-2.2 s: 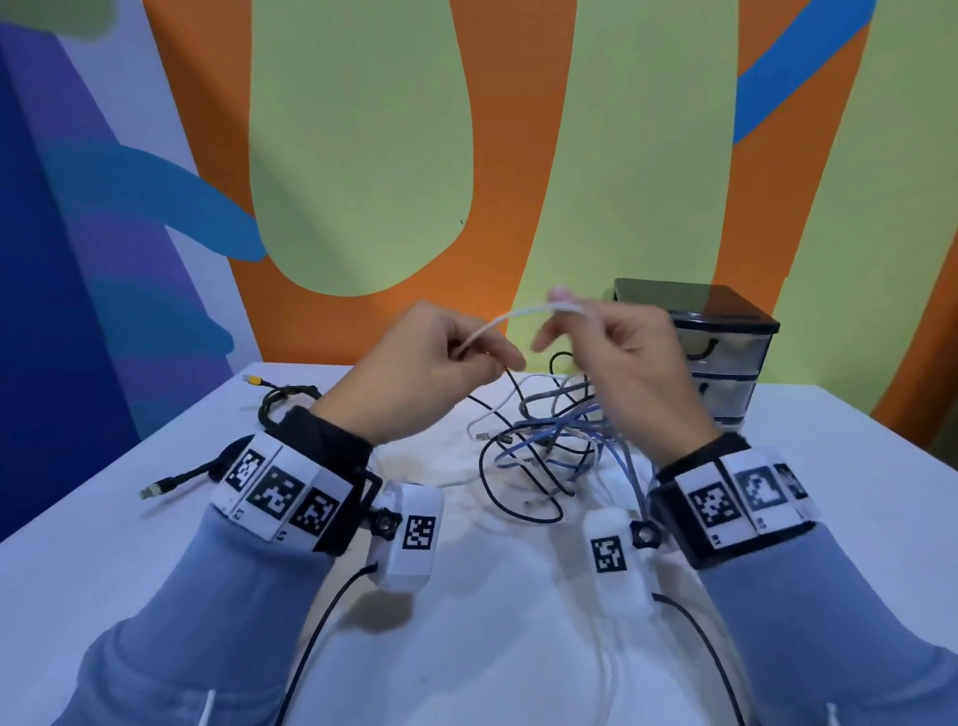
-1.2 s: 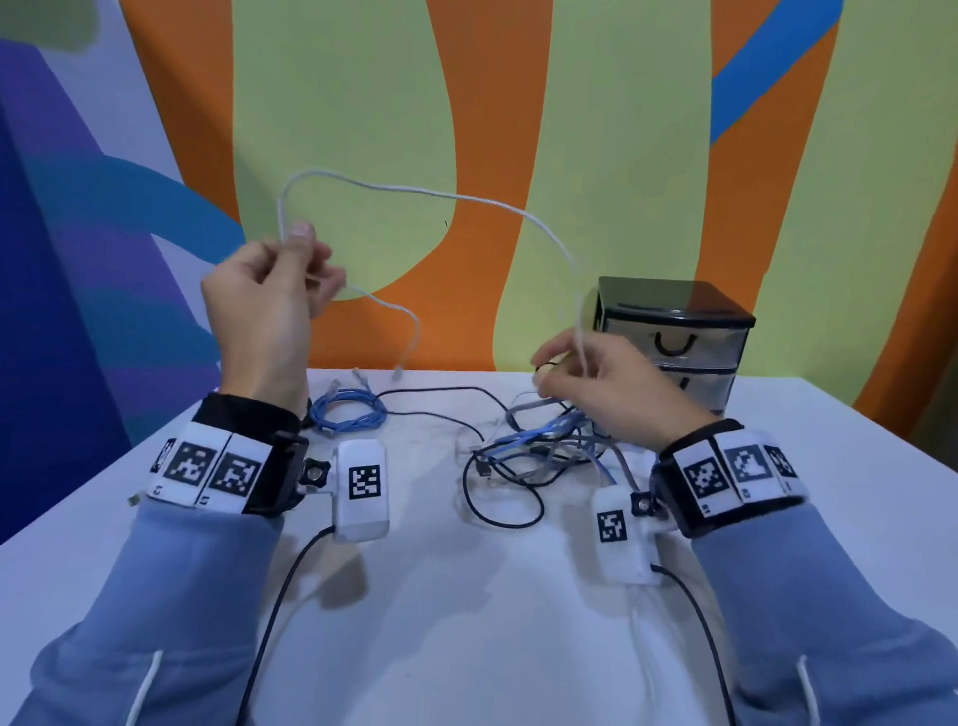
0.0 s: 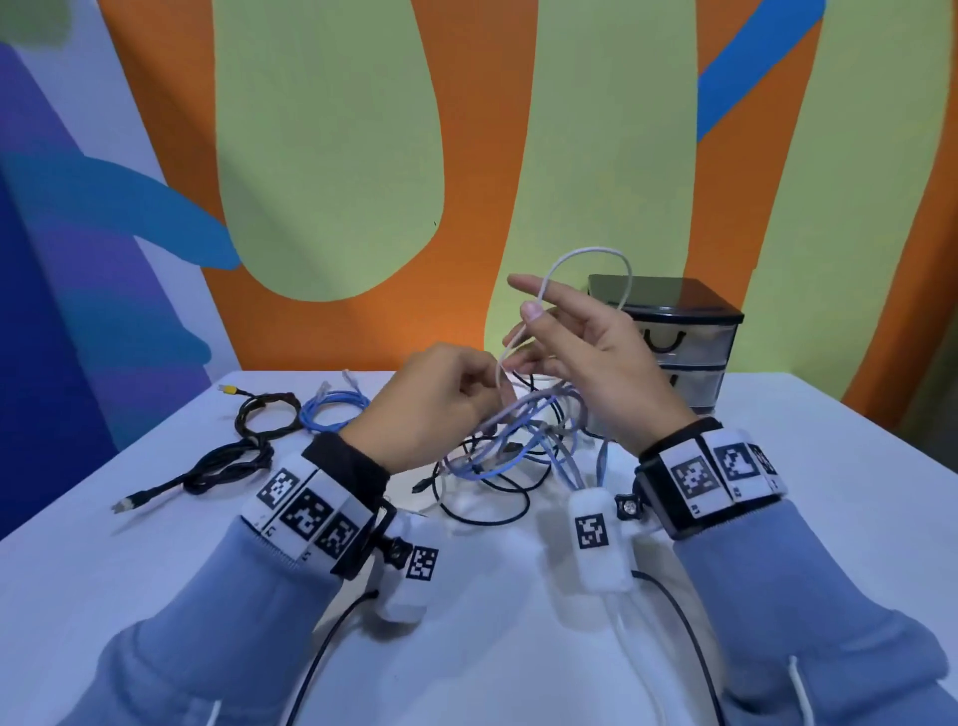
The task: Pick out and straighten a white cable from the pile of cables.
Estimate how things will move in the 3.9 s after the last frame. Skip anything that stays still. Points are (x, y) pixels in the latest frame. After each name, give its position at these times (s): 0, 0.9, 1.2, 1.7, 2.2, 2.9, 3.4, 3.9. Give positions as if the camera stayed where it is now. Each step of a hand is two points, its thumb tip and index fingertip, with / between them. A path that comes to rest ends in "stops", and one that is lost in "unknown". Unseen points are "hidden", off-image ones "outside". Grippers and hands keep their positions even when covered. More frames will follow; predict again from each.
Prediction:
white USB cable: (561, 262) (501, 277) (501, 296) (478, 304) (469, 264) (435, 236) (435, 212) (419, 242)
tangle of blue, black and grey cables: (512, 445) (506, 405) (506, 413) (500, 403) (502, 383) (472, 434) (514, 429) (514, 429)
left hand: (503, 395)/(498, 413) (457, 347)/(461, 363) (468, 349)/(470, 365) (454, 350)/(454, 367) (436, 315)/(441, 331) (357, 224)/(374, 223) (325, 207)/(341, 211) (229, 186)/(256, 215)
right hand: (530, 309)/(512, 283) (551, 360)/(549, 359) (515, 350)/(552, 377) (573, 304)/(591, 316) (596, 292)/(577, 303) (478, 354)/(482, 299) (533, 348)/(523, 299) (568, 338)/(555, 365)

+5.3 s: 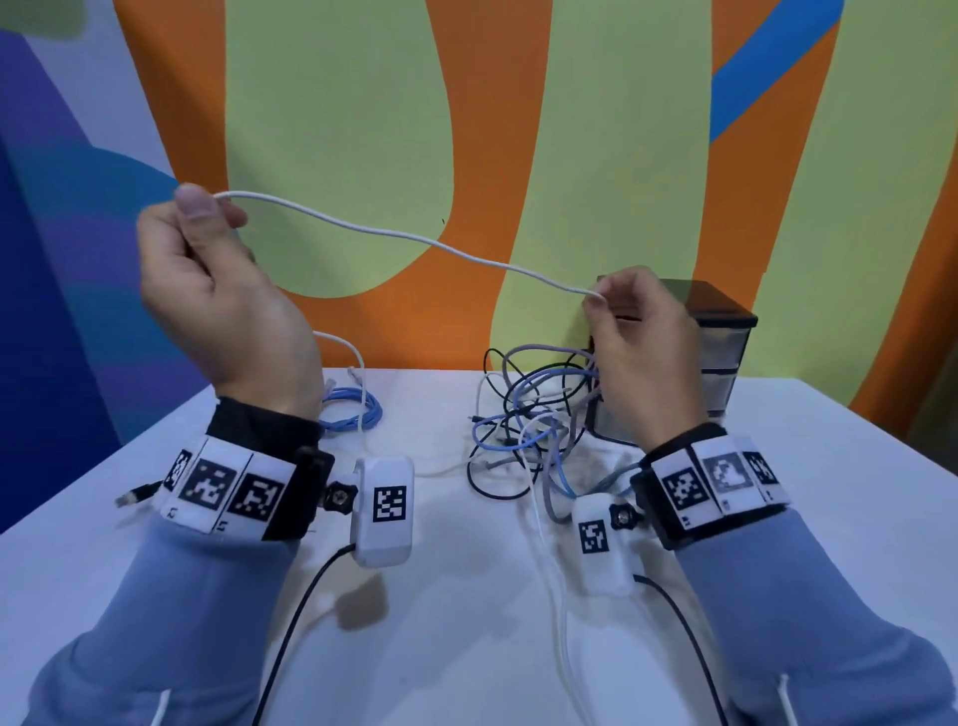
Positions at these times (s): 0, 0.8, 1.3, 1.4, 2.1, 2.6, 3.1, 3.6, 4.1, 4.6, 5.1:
white USB cable: (412, 237) (467, 250) (540, 282) (579, 297) (495, 320) (574, 335) (487, 323) (535, 322) (513, 319) (506, 323) (520, 327)
left hand: (191, 189)/(241, 231) (350, 211)/(375, 250) (468, 326)/(463, 346) (522, 385)/(524, 394) (458, 276)/(439, 297) (557, 392)/(535, 419) (449, 270)/(430, 275) (495, 347)/(503, 355) (469, 340)/(505, 330) (514, 351)/(490, 281) (524, 335)/(525, 324)
right hand: (590, 297)/(587, 298) (555, 289)/(522, 303) (607, 258)/(555, 247) (618, 265)/(567, 254) (520, 334)/(483, 350) (580, 290)/(569, 263) (519, 342)/(497, 376) (573, 280)/(515, 272) (545, 302)/(541, 323) (542, 310)/(527, 351) (560, 313)/(535, 348)

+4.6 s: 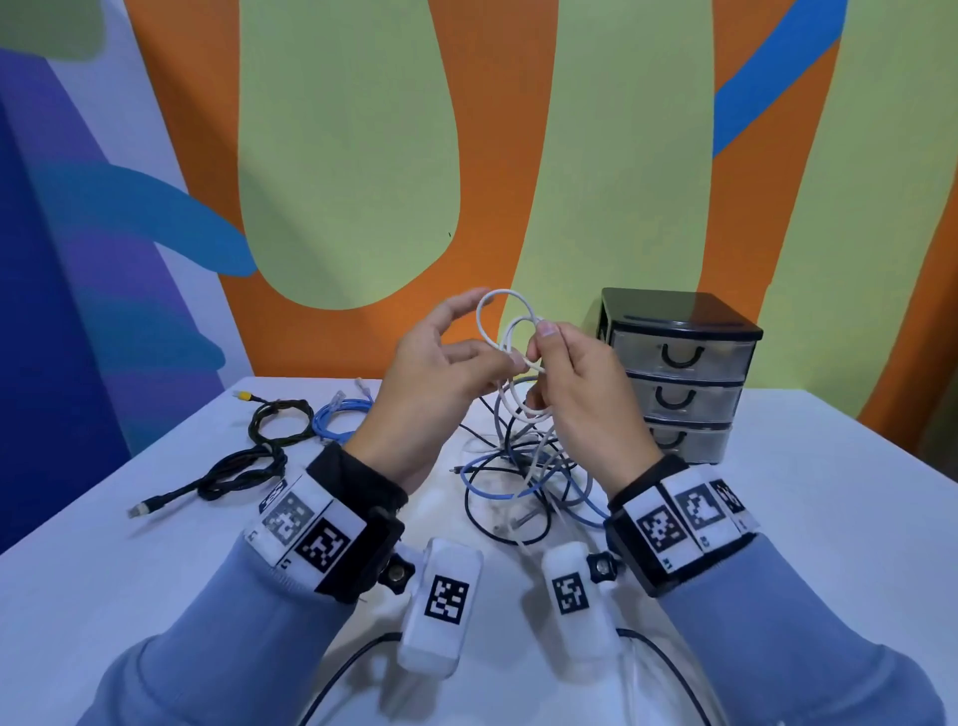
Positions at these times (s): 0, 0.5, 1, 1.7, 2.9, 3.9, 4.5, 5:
white USB cable: (512, 337) (526, 341) (551, 343) (516, 349) (521, 354) (591, 345) (504, 348) (519, 360)
left hand: (520, 365)/(496, 296) (530, 349)/(531, 338) (456, 321)/(469, 317) (513, 355)/(507, 337) (511, 327)/(510, 331) (550, 357)/(558, 352) (496, 359)/(491, 338) (476, 328)/(481, 346)
right hand: (548, 324)/(533, 364) (565, 327)/(541, 361) (587, 324)/(575, 339) (540, 332)/(512, 372) (550, 338)/(534, 368) (602, 302)/(565, 293) (511, 331)/(484, 332) (546, 321)/(535, 324)

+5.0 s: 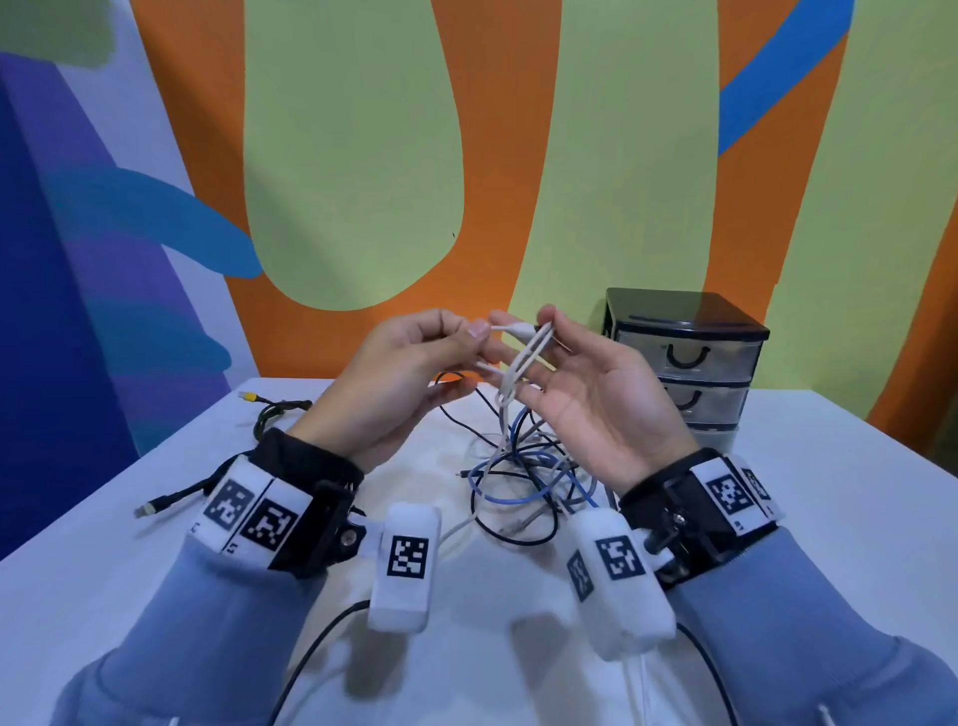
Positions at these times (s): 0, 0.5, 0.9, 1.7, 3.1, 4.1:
white USB cable: (522, 361) (510, 388) (494, 393) (503, 379) (563, 364) (526, 381)
left hand: (479, 328)/(484, 346) (509, 341)/(504, 326) (486, 319)/(486, 334) (505, 369)/(506, 337) (536, 419)/(544, 367) (522, 378)/(522, 352)
right hand: (550, 321)/(539, 324) (508, 360)/(484, 386) (496, 350)/(475, 388) (531, 326)/(518, 357) (590, 304)/(581, 330) (539, 323)/(536, 367)

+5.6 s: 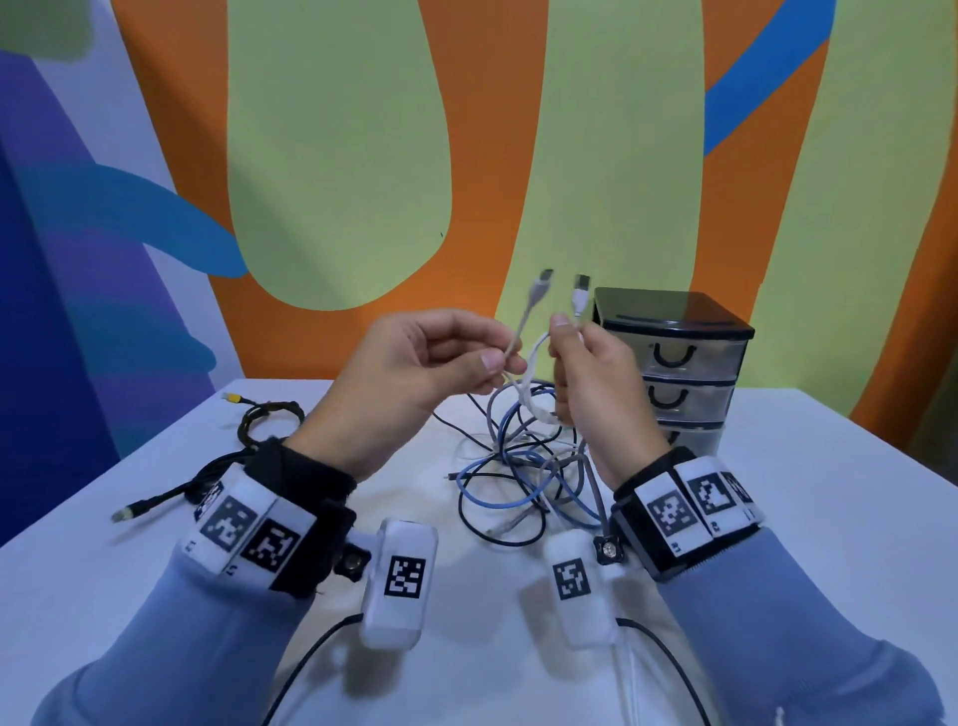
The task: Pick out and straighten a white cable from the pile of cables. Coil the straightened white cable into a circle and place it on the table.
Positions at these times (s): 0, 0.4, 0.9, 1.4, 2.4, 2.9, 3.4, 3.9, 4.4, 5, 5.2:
white USB cable: (536, 374) (495, 385) (478, 388) (482, 380) (477, 393) (313, 469) (315, 476) hidden hidden hidden hidden
tangle of blue, black and grey cables: (516, 472) (516, 472) (516, 472) (516, 472) (516, 472) (516, 472) (535, 468) (552, 405) (543, 385) (518, 391) (512, 392)
left hand: (494, 360)/(505, 346) (509, 391)/(489, 344) (459, 370)/(480, 368) (458, 349)/(467, 331) (463, 361)/(462, 360) (291, 408)/(283, 420) (295, 438)/(277, 420) (486, 366)/(502, 354) (525, 355)/(509, 386) (455, 342)/(480, 345) (437, 320)/(463, 318)
right hand: (558, 315)/(552, 361) (500, 336)/(499, 369) (484, 347)/(468, 369) (492, 342)/(483, 332) (483, 359)/(488, 364) (492, 452)/(503, 395) (505, 458)/(519, 463) (543, 355)/(536, 344) (559, 336)/(542, 323) (531, 392)/(554, 315) (539, 370)/(555, 371)

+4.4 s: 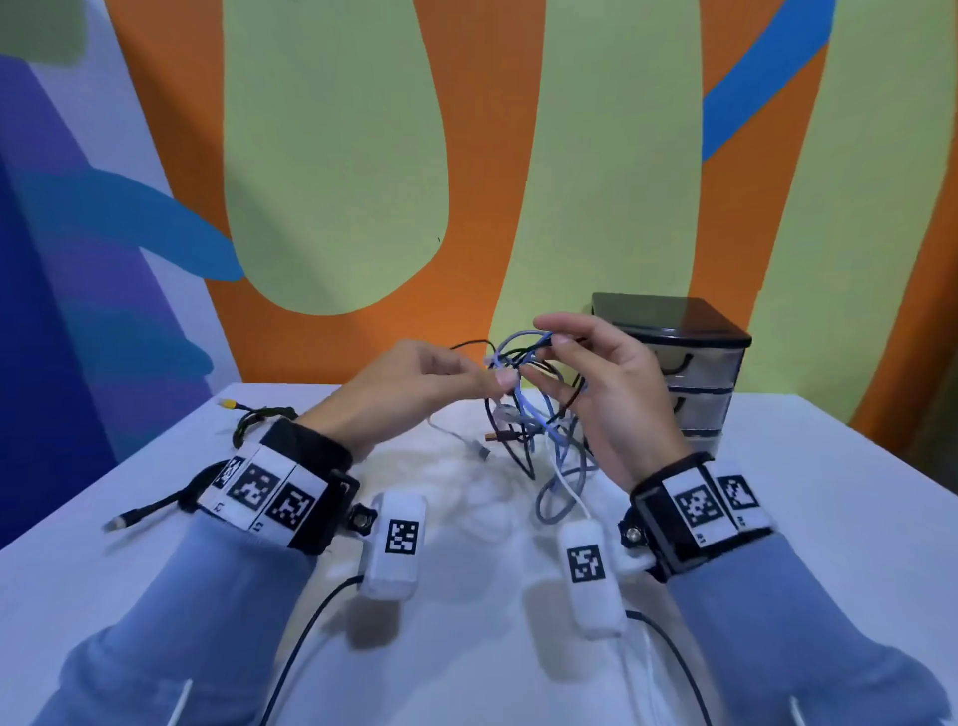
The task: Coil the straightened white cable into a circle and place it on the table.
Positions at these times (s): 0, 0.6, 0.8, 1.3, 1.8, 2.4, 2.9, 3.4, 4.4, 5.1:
tangle of blue, black and grey cables: (531, 404) (509, 406) (503, 406) (490, 434) (498, 452) (486, 457) (483, 466) (469, 440) (494, 451) (493, 464)
left hand: (518, 366)/(503, 395) (449, 350)/(475, 353) (432, 328)/(458, 326) (376, 354)/(416, 336) (483, 361)/(490, 365) (442, 331)/(453, 362) (486, 378)/(493, 391) (365, 298)/(375, 304) (437, 352)/(434, 375) (363, 274)/(394, 338)
right hand: (554, 345)/(536, 332) (526, 401)/(550, 322) (535, 378)/(551, 379) (548, 367)/(544, 357) (523, 389)/(526, 355) (523, 375)/(525, 370) (519, 390)/(541, 376) (514, 381)/(544, 396) (664, 304)/(666, 293) (595, 323)/(577, 373)

